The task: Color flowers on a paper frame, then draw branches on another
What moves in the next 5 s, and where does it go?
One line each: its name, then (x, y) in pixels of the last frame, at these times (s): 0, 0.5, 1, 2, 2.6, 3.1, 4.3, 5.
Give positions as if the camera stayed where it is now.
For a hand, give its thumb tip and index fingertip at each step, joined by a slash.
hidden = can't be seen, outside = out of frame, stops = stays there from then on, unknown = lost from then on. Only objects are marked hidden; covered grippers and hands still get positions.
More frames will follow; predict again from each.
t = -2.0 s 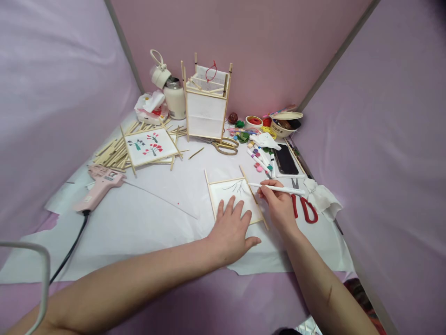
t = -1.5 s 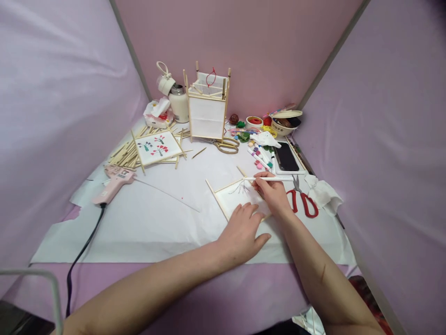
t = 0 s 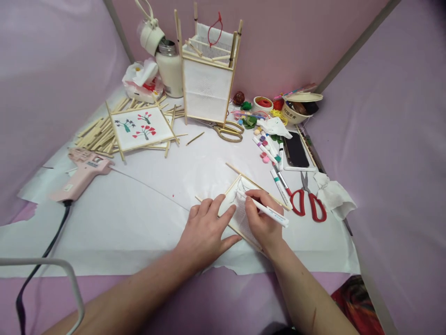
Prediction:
bamboo paper frame with branch drawing: (244, 211) (248, 201) (249, 201) (248, 202) (248, 202) (249, 202) (249, 202) (235, 203)
white marker pen: (266, 210) (270, 215) (263, 209) (260, 211) (261, 208) (260, 207) (280, 201) (272, 202)
left hand: (237, 235)/(234, 207) (231, 222)/(230, 206) (229, 222)/(229, 213) (229, 222)/(229, 213) (229, 222)/(228, 214) (229, 222)/(229, 212) (227, 220)/(228, 214) (210, 204)/(217, 199)
right hand: (250, 198)/(246, 195) (248, 203)/(245, 198) (246, 199)/(242, 198) (242, 202)/(240, 204) (244, 200)/(241, 203) (244, 199)/(241, 200) (270, 187)/(266, 174) (263, 190)/(261, 185)

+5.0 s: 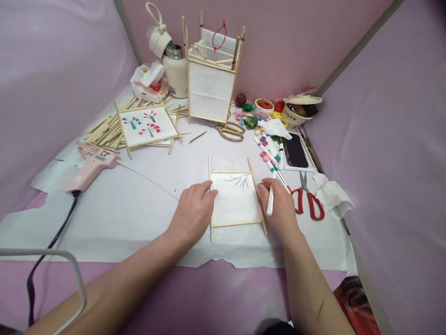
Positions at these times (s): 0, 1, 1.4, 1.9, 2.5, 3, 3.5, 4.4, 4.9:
white marker pen: (270, 198) (294, 198) (297, 191) (300, 188) (287, 186) (282, 185) (282, 182) (289, 184) (263, 183)
left hand: (211, 199)/(217, 194) (235, 221)/(235, 213) (234, 228)/(238, 217) (230, 216)/(228, 217) (222, 210)/(224, 204) (223, 211)/(225, 203) (223, 208)/(226, 208) (243, 230)/(239, 201) (251, 230)/(240, 201)
right hand: (262, 186)/(261, 182) (282, 183)/(266, 184) (283, 181)/(273, 182) (284, 180)/(289, 183) (276, 181)/(277, 182) (278, 178)/(274, 189) (280, 176)/(275, 188) (283, 178)/(277, 185) (249, 180)/(249, 182)

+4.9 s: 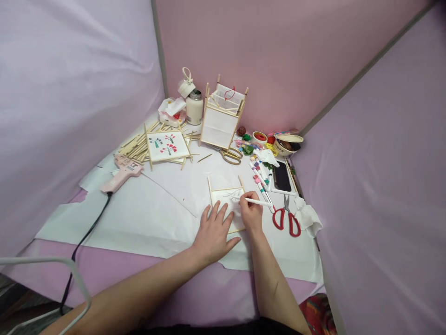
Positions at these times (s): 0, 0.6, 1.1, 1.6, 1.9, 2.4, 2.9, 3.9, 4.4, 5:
white marker pen: (253, 201) (248, 207) (246, 206) (248, 207) (246, 205) (247, 206) (247, 206) (247, 207) (275, 204) (265, 207)
right hand: (243, 197)/(242, 199) (239, 201)/(235, 200) (238, 200)/(235, 200) (239, 201)/(236, 204) (238, 200)/(235, 202) (238, 200)/(236, 202) (239, 200)/(236, 202) (238, 202)/(235, 206) (266, 195)/(265, 192) (256, 202)/(254, 200)

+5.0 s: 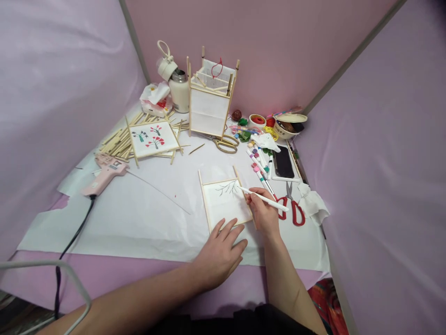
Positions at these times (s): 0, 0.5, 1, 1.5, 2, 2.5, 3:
white marker pen: (263, 198) (261, 199) (252, 198) stops
left hand: (241, 254)/(247, 243) (235, 238)/(238, 226) (235, 234)/(235, 217) stops
right hand: (253, 194)/(251, 191) (249, 193)/(247, 191) (239, 192)/(241, 197) stops

